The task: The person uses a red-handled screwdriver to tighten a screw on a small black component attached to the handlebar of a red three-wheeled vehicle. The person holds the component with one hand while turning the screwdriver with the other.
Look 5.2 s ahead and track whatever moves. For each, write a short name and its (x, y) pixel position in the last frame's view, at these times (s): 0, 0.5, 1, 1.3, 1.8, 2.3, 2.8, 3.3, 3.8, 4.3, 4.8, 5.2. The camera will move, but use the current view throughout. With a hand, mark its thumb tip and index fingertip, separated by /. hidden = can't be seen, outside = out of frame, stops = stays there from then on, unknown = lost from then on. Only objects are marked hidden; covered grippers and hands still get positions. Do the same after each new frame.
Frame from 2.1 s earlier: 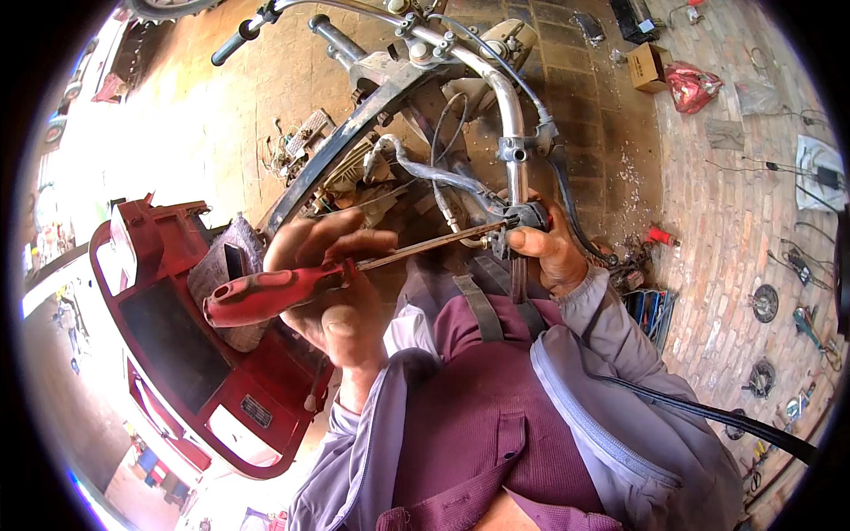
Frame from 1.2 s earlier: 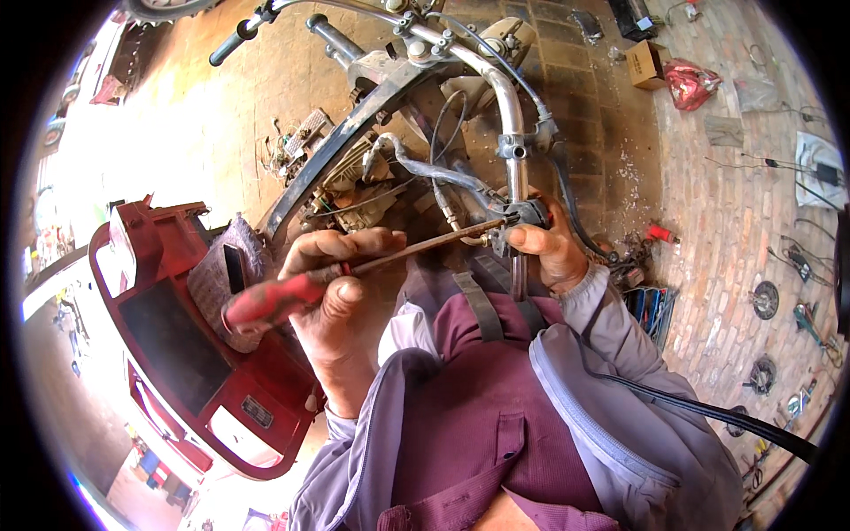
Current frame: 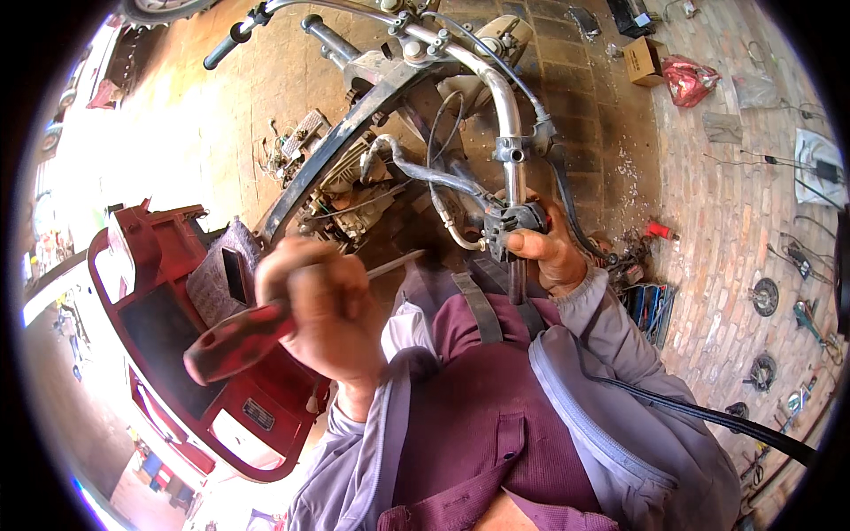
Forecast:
red-handled screwdriver: (276, 321) (493, 222) (499, 226) (503, 225) (491, 199) (494, 203) (490, 198) (291, 251) (318, 266) (319, 267) (318, 288) (327, 277)
left hand: (339, 265)/(340, 245) (486, 239)/(485, 213) (482, 236)/(490, 211) (484, 235)/(488, 216) (493, 230)/(479, 221) (488, 228)/(474, 221) (489, 219)/(477, 210) (250, 266)/(272, 220) (290, 278)/(293, 239) (313, 284)/(311, 239) (359, 261)/(316, 259) (360, 297)/(327, 243)

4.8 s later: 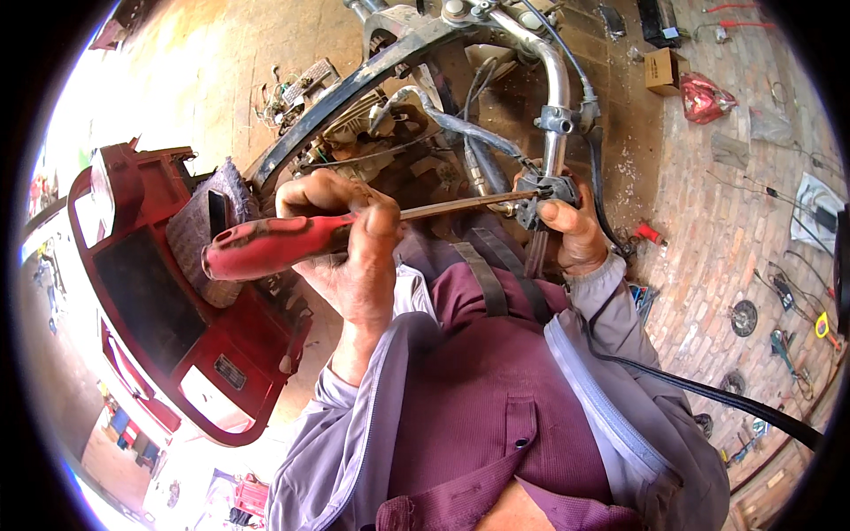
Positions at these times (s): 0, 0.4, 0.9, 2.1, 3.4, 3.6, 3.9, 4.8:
red-handled screwdriver: (332, 234) (346, 221) (344, 223) (342, 218) (347, 198) (347, 208) (342, 201) (511, 124)
left hand: (388, 207)/(332, 200) (385, 247)/(349, 183) (419, 229)/(376, 190) (488, 196)/(456, 182) (484, 197)/(461, 171) (470, 200)/(461, 177) (483, 192)/(459, 167) (517, 196)/(510, 181)

